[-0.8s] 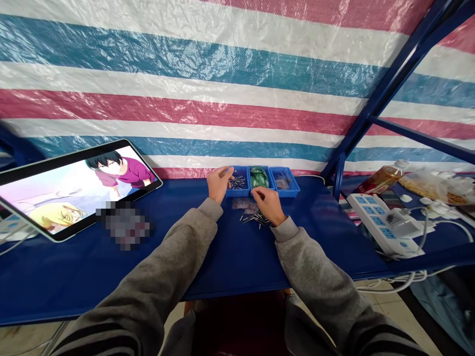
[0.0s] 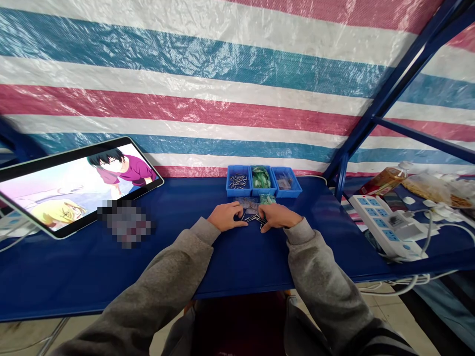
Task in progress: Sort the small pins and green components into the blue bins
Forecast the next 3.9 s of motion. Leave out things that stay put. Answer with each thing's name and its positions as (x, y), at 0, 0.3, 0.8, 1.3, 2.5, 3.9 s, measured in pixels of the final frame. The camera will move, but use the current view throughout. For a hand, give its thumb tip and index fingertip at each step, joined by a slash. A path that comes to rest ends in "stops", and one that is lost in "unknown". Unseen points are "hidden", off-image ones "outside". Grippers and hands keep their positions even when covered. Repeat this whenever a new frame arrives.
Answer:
bunch of small metal pins: (250, 218) (251, 216) (248, 211) (248, 210) (245, 198) (242, 196)
left hand: (249, 224)/(238, 218) (246, 219)/(238, 216) (242, 214)/(237, 215) (239, 212)/(237, 214) (241, 198)/(241, 200) (239, 193)/(241, 193)
right hand: (263, 234)/(263, 219) (257, 222)/(262, 215) (254, 217)/(259, 213) (254, 216)/(259, 213) (250, 195)/(251, 202) (253, 193)/(250, 196)

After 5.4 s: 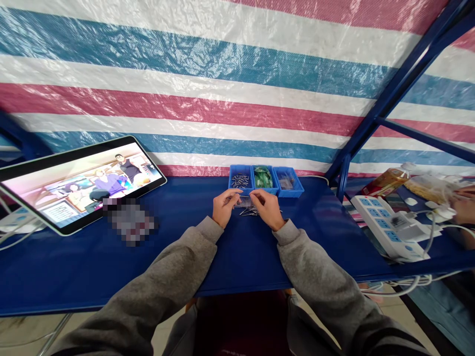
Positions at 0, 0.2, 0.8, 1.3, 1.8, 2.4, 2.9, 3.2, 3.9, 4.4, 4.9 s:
bunch of small metal pins: (243, 195) (243, 198) (247, 194) (249, 195) (247, 197) (246, 197) (245, 197) (243, 197) (243, 193) (240, 193) (241, 181)
left hand: (241, 195)/(243, 194) (240, 195)/(242, 193) (241, 191)/(240, 193) (247, 197)/(247, 197) (243, 195)/(245, 197) (244, 195)/(242, 195) (244, 195)/(237, 208) (242, 193)/(239, 206) (242, 192)/(241, 195) (241, 191)/(240, 194) (243, 184)/(244, 179)
right hand: (251, 195)/(248, 198) (248, 198)/(246, 201) (253, 192)/(252, 199) (255, 192)/(254, 198) (253, 194)/(252, 198) (249, 197)/(249, 200) (250, 196)/(251, 202) (250, 196)/(250, 203) (254, 192)/(250, 199) (259, 189)/(254, 196) (259, 189)/(254, 196)

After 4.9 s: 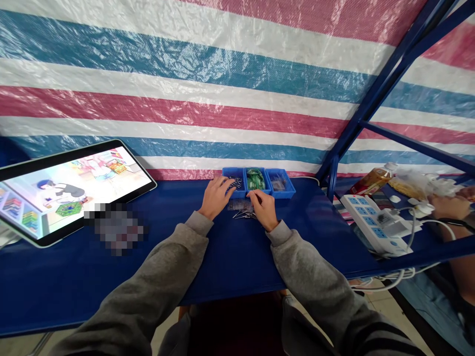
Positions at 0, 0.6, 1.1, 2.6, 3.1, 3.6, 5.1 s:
small clear plastic bag: hidden (241, 205) (237, 207) (241, 203) (238, 201) (236, 199) (275, 183)
left hand: (236, 188)/(237, 182) (237, 209)/(238, 207) (228, 193)/(231, 195) (239, 203)/(237, 201) (232, 196)/(236, 199) (234, 198)/(230, 195) (231, 199)/(232, 199)
right hand: (251, 193)/(246, 199) (247, 206)/(246, 204) (245, 203)/(244, 202) (245, 199)/(241, 195) (244, 199)/(240, 201) (243, 202)/(236, 197) (274, 184)/(280, 177)

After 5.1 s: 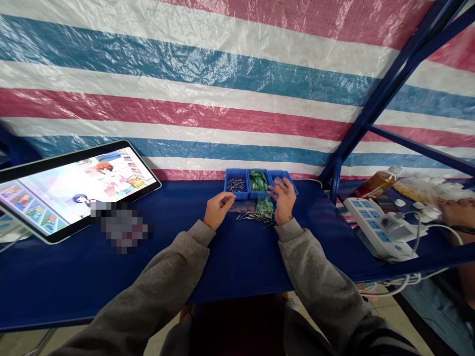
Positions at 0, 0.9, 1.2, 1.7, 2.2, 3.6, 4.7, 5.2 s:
right hand: (277, 185)/(283, 178) (249, 200)/(246, 197) (246, 201)/(245, 206) (248, 201)/(242, 201) (244, 201)/(244, 205) (247, 200)/(243, 202) (247, 199)/(245, 203) (245, 203)/(240, 200)

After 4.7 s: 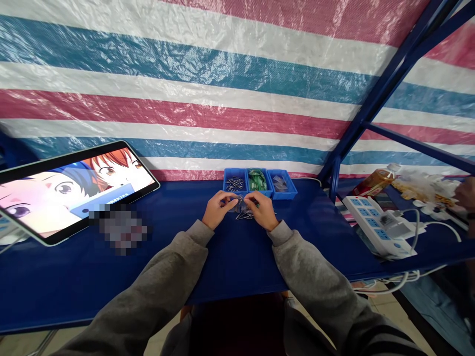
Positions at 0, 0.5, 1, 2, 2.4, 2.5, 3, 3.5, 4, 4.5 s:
small clear plastic bag: (241, 202) (237, 202) (271, 179) (280, 183) stops
small green plastic bag: hidden hidden (264, 206) (262, 207) (261, 206) (261, 205) (250, 203) (243, 202) (242, 204) (240, 199)
left hand: (238, 201)/(236, 199) (237, 199)/(234, 192) (234, 197)/(235, 200) (236, 208)/(240, 207) (236, 207)/(239, 207) (236, 207)/(239, 206) (242, 205)/(241, 194) (241, 204)/(237, 211) (240, 200)/(234, 210) (241, 204)/(239, 200)
right hand: (245, 198)/(244, 203) (244, 202)/(238, 200) (269, 184)/(271, 184) (261, 204)/(262, 198) (259, 208)/(262, 203) (259, 207)/(262, 203) (248, 198)/(253, 202) (249, 198)/(247, 197) (246, 206)/(238, 199) (245, 200)/(244, 203)

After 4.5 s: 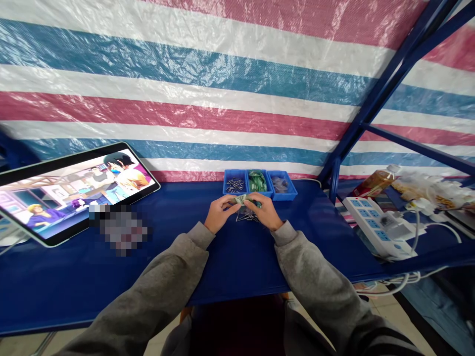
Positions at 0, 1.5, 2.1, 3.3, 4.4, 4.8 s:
small green plastic bag: (240, 200) (237, 202) (260, 178) (257, 181) stops
left hand: (241, 206)/(240, 201) (239, 202)/(237, 209) (232, 194)/(232, 205) (235, 200)/(234, 209) (238, 207)/(238, 200) (239, 204)/(239, 207)
right hand: (245, 201)/(244, 204) (248, 203)/(242, 198) (269, 184)/(267, 184) (270, 188)/(266, 188) (250, 199)/(248, 201) (246, 199)/(248, 202)

